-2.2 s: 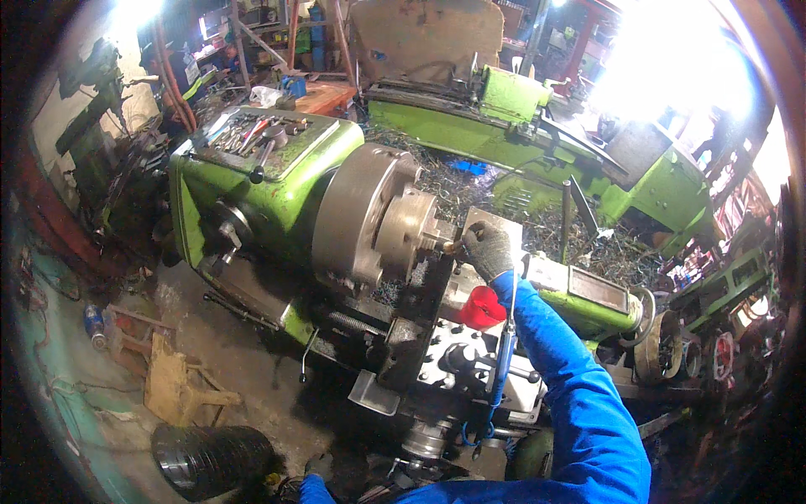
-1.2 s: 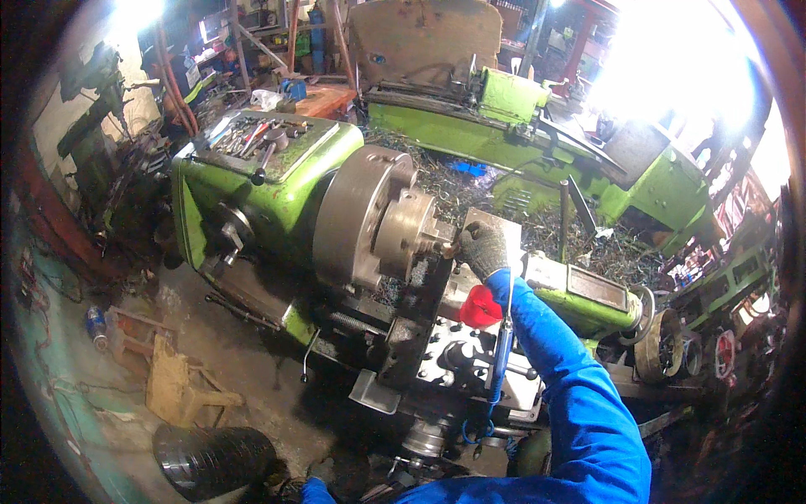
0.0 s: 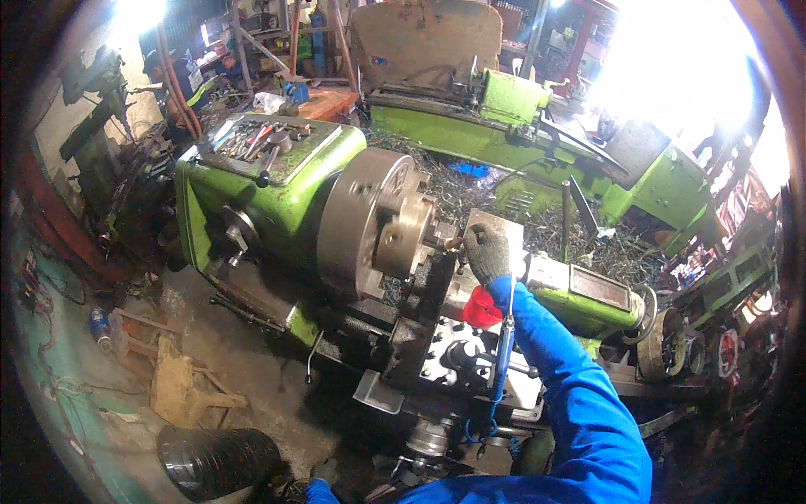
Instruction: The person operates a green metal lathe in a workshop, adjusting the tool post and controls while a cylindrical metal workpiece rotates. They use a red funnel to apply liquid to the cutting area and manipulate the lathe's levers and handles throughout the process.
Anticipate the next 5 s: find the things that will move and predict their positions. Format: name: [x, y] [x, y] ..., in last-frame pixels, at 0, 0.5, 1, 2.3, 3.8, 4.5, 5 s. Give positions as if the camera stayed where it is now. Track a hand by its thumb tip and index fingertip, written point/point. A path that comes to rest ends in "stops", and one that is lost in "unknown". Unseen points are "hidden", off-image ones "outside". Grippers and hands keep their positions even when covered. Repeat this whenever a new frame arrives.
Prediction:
small brush with red handle: [457, 242] [458, 246] [458, 254] [463, 245] [459, 250] [509, 298] [544, 287]
left hand: [337, 458]/[331, 459] [336, 459]/[330, 459] [334, 460]/[327, 459] [336, 460]/[332, 460] [338, 473]/[335, 457] [339, 470]/[337, 457] [334, 434]/[325, 423]
right hand: [467, 235]/[468, 238] [468, 235]/[470, 237] [463, 247]/[466, 244] [470, 230]/[474, 233] [463, 237]/[469, 237] [520, 295]/[520, 293] [542, 277]/[542, 273]

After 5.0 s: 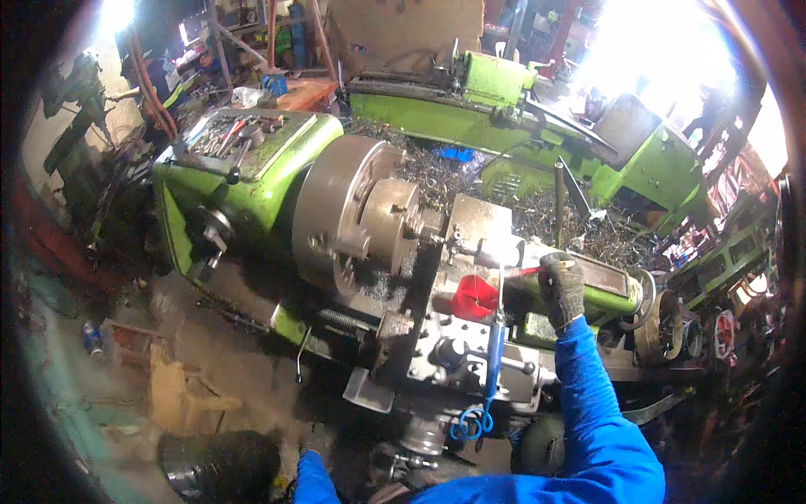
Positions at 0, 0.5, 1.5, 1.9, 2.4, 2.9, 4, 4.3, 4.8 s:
small brush with red handle: [529, 271] [441, 233] [445, 244] [428, 247] [436, 230] [433, 237] hidden hidden hidden
thin metal lathe control lever with black knob: [300, 359] [300, 353] [287, 347] stops
left hand: [329, 435]/[319, 425] [302, 362]/[298, 369] [302, 425]/[293, 429] [322, 462]/[313, 462] [330, 476]/[322, 475] [332, 485]/[323, 482] [335, 483]/[330, 476] unknown
right hand: [526, 260]/[526, 256] [445, 223]/[447, 222] [454, 236]/[451, 235] [434, 243]/[433, 240] [439, 206]/[444, 211] [438, 212]/[444, 214] [523, 288]/[527, 280] [506, 311]/[510, 300] [494, 308]/[497, 307]

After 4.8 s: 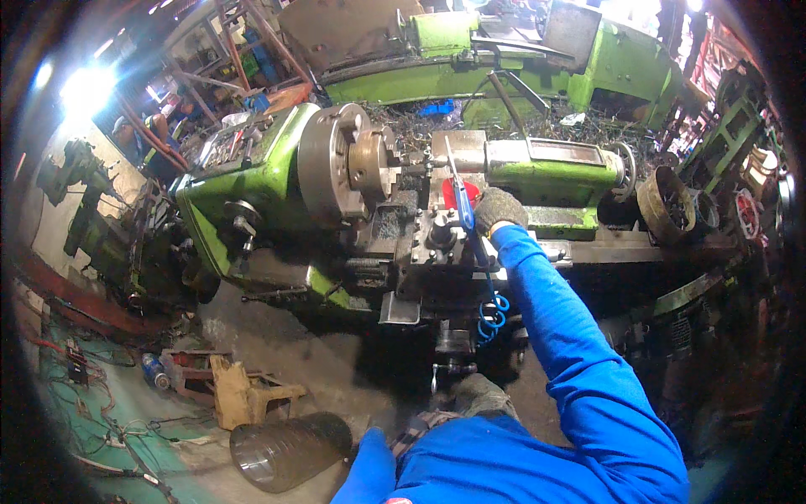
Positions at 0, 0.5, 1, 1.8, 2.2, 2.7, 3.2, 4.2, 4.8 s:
right hand: [481, 200]/[488, 202] [480, 201]/[487, 202] [480, 200]/[488, 200] [481, 201]/[487, 200] [480, 200]/[486, 199] [481, 202]/[486, 196] [461, 218]/[465, 218] [459, 222]/[457, 221] [476, 209]/[484, 197]

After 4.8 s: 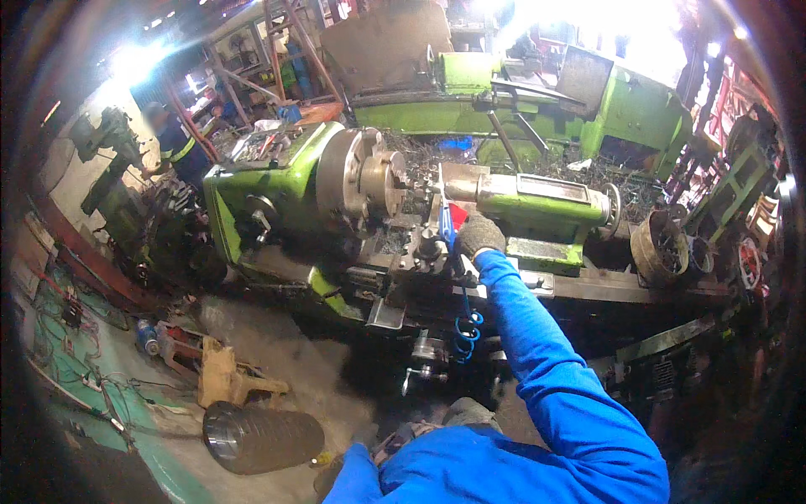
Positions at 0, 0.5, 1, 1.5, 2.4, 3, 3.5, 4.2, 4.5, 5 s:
left hand: [376, 432]/[374, 430] [372, 436]/[371, 434] [378, 424]/[375, 422] [374, 423]/[371, 422] [362, 390]/[355, 388] [363, 292]/[376, 299] [366, 300]/[381, 310] [388, 313]/[396, 318] [377, 355]/[377, 355] [351, 414]/[352, 410]

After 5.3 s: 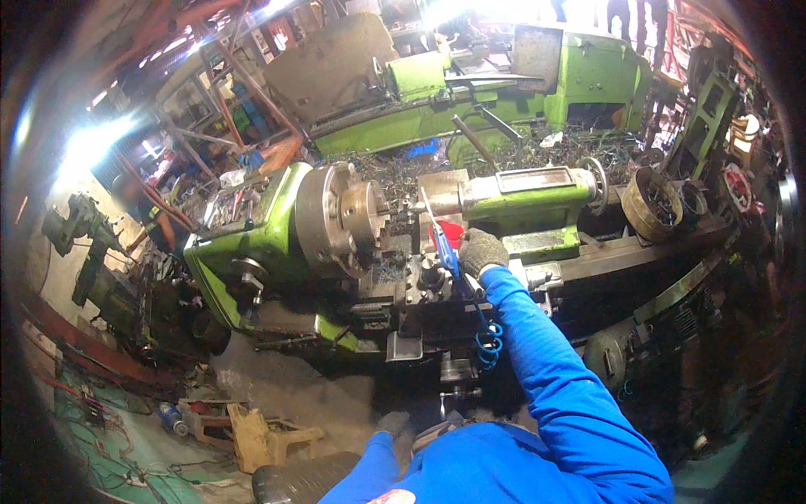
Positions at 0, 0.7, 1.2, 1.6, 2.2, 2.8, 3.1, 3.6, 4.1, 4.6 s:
left hand: [405, 420]/[405, 418] [395, 443]/[396, 440] [407, 419]/[406, 414] [364, 330]/[391, 325] [246, 233]/[287, 170] [235, 237]/[275, 167] [237, 272]/[287, 190] [230, 262]/[269, 174] [251, 217]/[282, 158] [245, 273]/[284, 207]
right hand: [465, 243]/[468, 242] [466, 244]/[468, 242] [464, 246]/[468, 241] [462, 245]/[466, 242] [477, 243]/[481, 245] [481, 242]/[485, 244] [472, 239]/[475, 243] [476, 243]/[480, 245] [487, 253]/[490, 254] [480, 243]/[483, 245]

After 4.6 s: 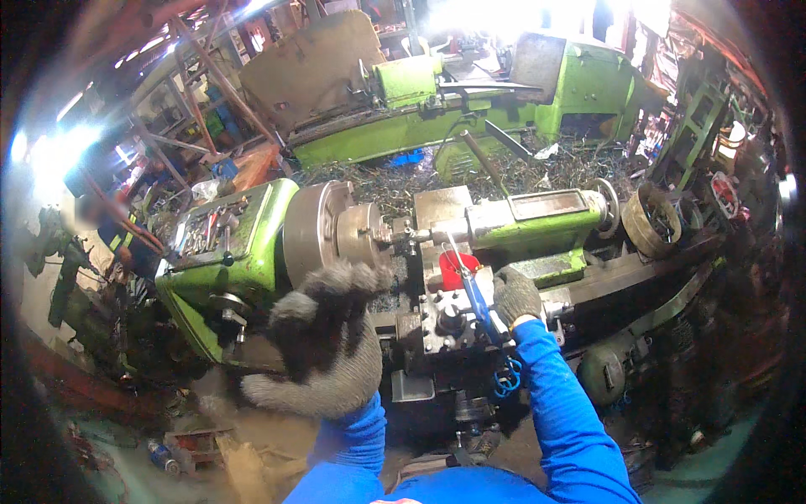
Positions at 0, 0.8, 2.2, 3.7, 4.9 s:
blue air blow gun with coiled hose: [476, 300] [476, 300] [476, 300] [450, 243] [425, 263]
thin metal lathe control lever with black knob: hidden [342, 391] [334, 376] [374, 388] [374, 388]
left hand: [247, 387]/[291, 294] [399, 478]/[397, 476] [341, 389]/[328, 386] [492, 316]/[471, 303] [491, 315]/[469, 307]
right hand: [498, 279]/[499, 279] [487, 278]/[489, 276] [569, 405]/[574, 399] [439, 254]/[439, 238] [423, 266]/[426, 257]

